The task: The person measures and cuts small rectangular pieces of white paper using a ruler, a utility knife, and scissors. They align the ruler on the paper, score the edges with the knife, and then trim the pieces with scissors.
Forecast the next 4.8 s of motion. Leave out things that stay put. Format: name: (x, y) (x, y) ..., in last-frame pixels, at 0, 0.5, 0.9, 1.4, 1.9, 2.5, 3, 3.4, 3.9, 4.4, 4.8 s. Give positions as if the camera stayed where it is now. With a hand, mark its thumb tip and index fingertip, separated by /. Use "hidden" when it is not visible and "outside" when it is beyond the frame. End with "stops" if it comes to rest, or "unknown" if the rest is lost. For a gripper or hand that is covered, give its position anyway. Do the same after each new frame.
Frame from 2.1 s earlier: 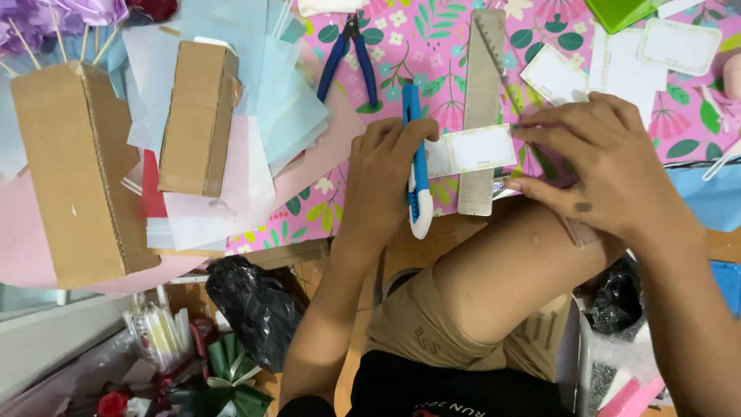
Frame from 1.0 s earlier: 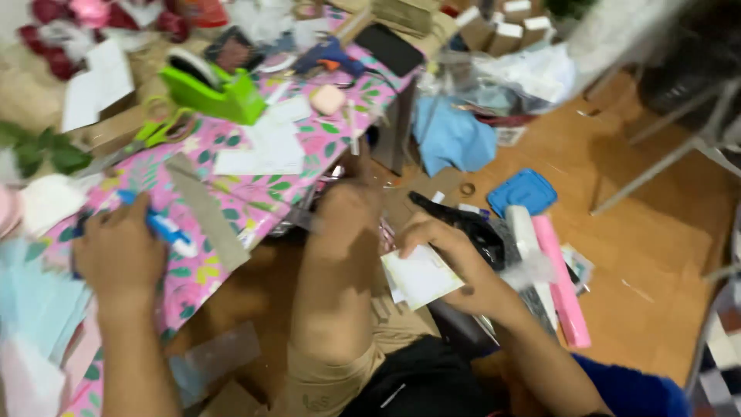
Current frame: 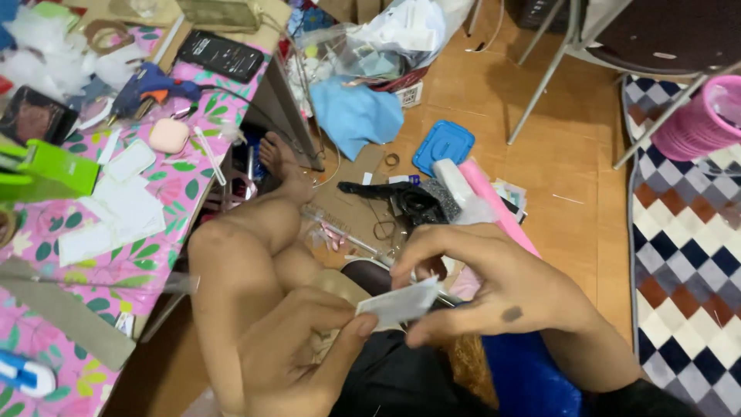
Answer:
blue and white utility knife: (16, 371) (16, 371) (16, 371) (16, 371) (16, 371) (16, 371) (16, 371) (16, 371) outside (125, 358) outside
white card with floral border: (399, 305) (368, 300) (367, 321) (380, 365) (356, 356) (358, 355) (246, 349) (300, 296) (330, 270) (328, 257) (326, 265)
left hand: (370, 312)/(360, 325) (370, 335)/(344, 319) (383, 387)/(331, 312) outside/(348, 362) (333, 365)/(340, 362) (334, 363)/(342, 353) (214, 359)/(221, 343) (271, 315)/(264, 313) (26, 343)/(10, 362) (137, 399)/(135, 355) outside
right hand: (411, 344)/(399, 282) (372, 322)/(355, 262) (387, 348)/(360, 276) (424, 358)/(390, 314) (363, 351)/(360, 351) (369, 354)/(375, 348) (301, 379)/(272, 297) (309, 291)/(307, 287) (334, 262)/(328, 267) (328, 293)/(311, 247) (335, 264)/(303, 253)

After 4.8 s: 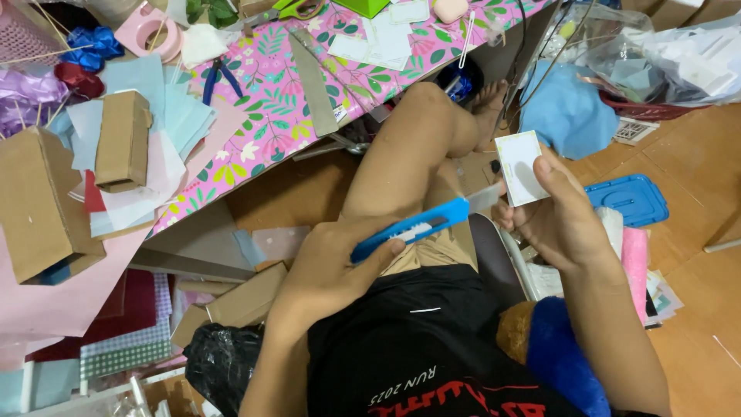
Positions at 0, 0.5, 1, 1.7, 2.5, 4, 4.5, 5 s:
blue and white utility knife: (413, 228) (404, 237) (402, 225) (412, 213) (393, 222) (182, 117) (198, 105) (278, 96)
white card with floral border: (522, 168) (515, 179) (485, 196) (489, 197) (484, 221) (259, 119) (263, 59) (263, 59)
left hand: (406, 240)/(415, 220) (398, 246)/(390, 236) (407, 236)/(382, 233) (407, 227)/(394, 205) (395, 231)/(377, 205) (225, 99)/(216, 116) (229, 89)/(228, 108) (297, 77)/(301, 86)
right hand: (541, 166)/(509, 148) (515, 181)/(494, 159) (464, 217)/(465, 201) (463, 209)/(467, 213) (459, 233)/(463, 250) (274, 62)/(254, 38) (310, 37)/(297, 14) (353, 51)/(343, 17)

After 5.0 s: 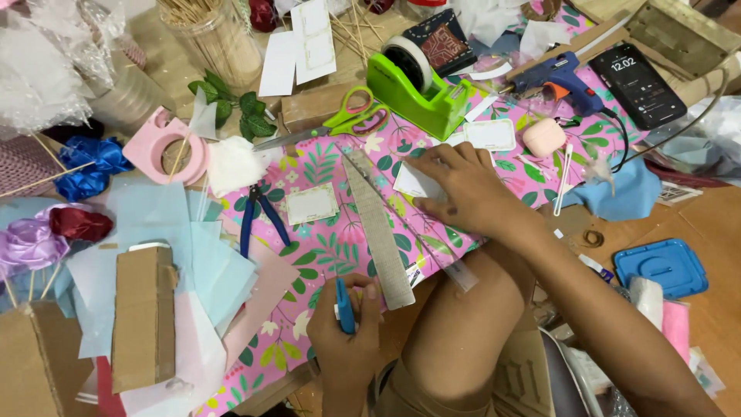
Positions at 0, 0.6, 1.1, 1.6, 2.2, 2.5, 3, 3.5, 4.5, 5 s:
blue and white utility knife: (344, 307) (338, 298) (346, 284) (324, 293) (287, 274) (281, 283) stops
clear plastic ruler: (406, 221) (406, 221) (406, 221) (406, 221) (406, 221) (412, 213) (416, 198) (416, 198) (408, 202) (408, 206)
white two-panel card strip with printed text: (419, 182) (426, 184) (428, 253) (426, 232) (364, 267) (366, 267) (377, 264) (369, 263) stops
small plain white card: hidden hidden hidden (466, 184) (466, 184) (466, 184) (466, 184) (466, 184) (466, 184) (467, 217)
left hand: (370, 286)/(372, 289) (370, 287)/(362, 321) (401, 271)/(370, 310) (373, 272)/(353, 309) (292, 297)/(273, 284) (368, 278)/(369, 261) (362, 278)/(360, 258) (350, 279)/(354, 254) (354, 275)/(354, 254) (358, 270)/(353, 256)
right hand: (418, 203)/(406, 159) (403, 174)/(399, 143) (418, 222)/(443, 206) (439, 267)/(431, 225) (376, 271)/(369, 237) (436, 241)/(424, 216) (390, 267)/(377, 248) (386, 259)/(375, 245) (443, 232)/(430, 209) (453, 266)/(449, 231)

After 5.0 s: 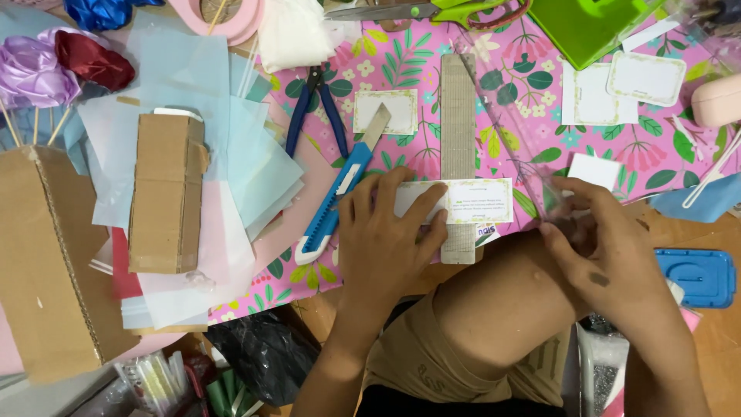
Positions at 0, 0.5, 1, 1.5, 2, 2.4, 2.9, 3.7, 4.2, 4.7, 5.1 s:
clear plastic ruler: (513, 141) (488, 195) (466, 182) (475, 204) (470, 188) (467, 184) stops
small plain white card: (593, 176) (572, 201) (574, 194) (591, 159) stops
left hand: (439, 206)/(438, 188) (438, 205)/(439, 189) (463, 214)/(437, 186) (468, 220)/(444, 188) (469, 219)/(448, 189) (445, 215)/(441, 188) (451, 218)/(446, 192) stops
right hand: (547, 230)/(556, 186) (489, 281)/(490, 226) (546, 205)/(569, 173) (476, 154)/(485, 120) (452, 107)/(456, 61) (469, 105)/(453, 75) (465, 110)/(456, 77) (466, 110)/(460, 68) (464, 104)/(457, 68) (461, 103)/(455, 67) (459, 104)/(448, 67)

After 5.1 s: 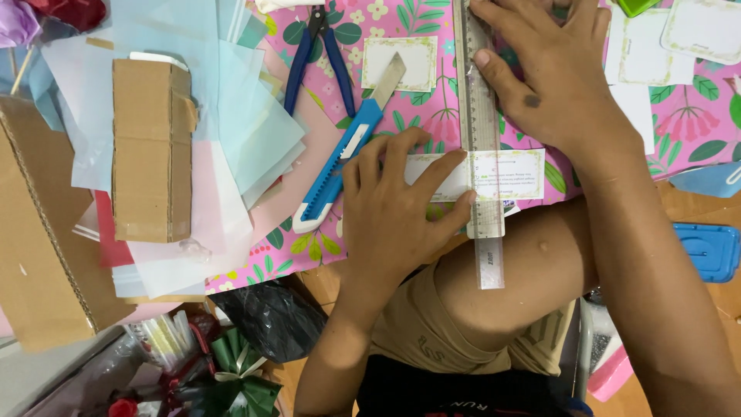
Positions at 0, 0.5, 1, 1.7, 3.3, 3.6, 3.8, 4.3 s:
left hand: (468, 185)/(458, 156) (471, 190)/(459, 159) (472, 190)/(462, 158) (467, 194)/(455, 153) (456, 198)/(456, 158) (463, 200)/(459, 167) (458, 238)/(455, 239) (479, 233)/(502, 251)
right hand: (482, 51)/(471, 5) (483, 60)/(475, 1) (481, 54)/outside (479, 61)/(471, 27) (495, 148)/(480, 25) (496, 149)/(475, 27) (503, 147)/(481, 40) (505, 149)/(474, 26)

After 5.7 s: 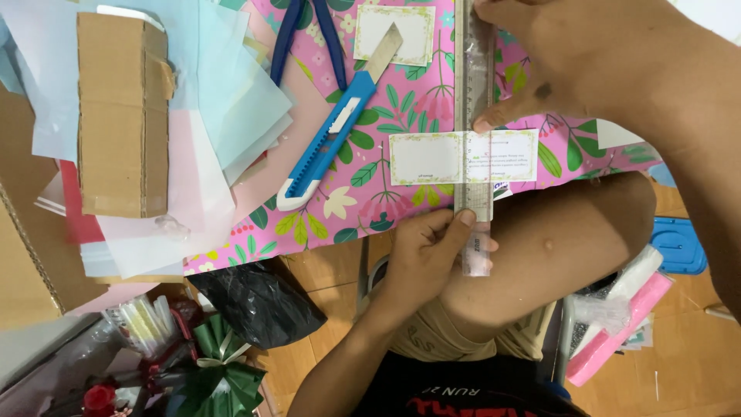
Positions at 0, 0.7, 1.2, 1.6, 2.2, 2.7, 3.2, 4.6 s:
left hand: (471, 214)/(489, 230) (475, 218)/(488, 236) (478, 218)/(486, 243) (475, 216)/(489, 235) (461, 195)/(455, 175) (450, 181)/(458, 129) stops
right hand: (488, 130)/(513, 30) (488, 130)/(495, 23) (490, 133)/(494, 17) (479, 156)/(500, 42) (482, 158)/(502, 38) (487, 159)/(505, 36) (487, 156)/(516, 41) (486, 157)/(503, 32)

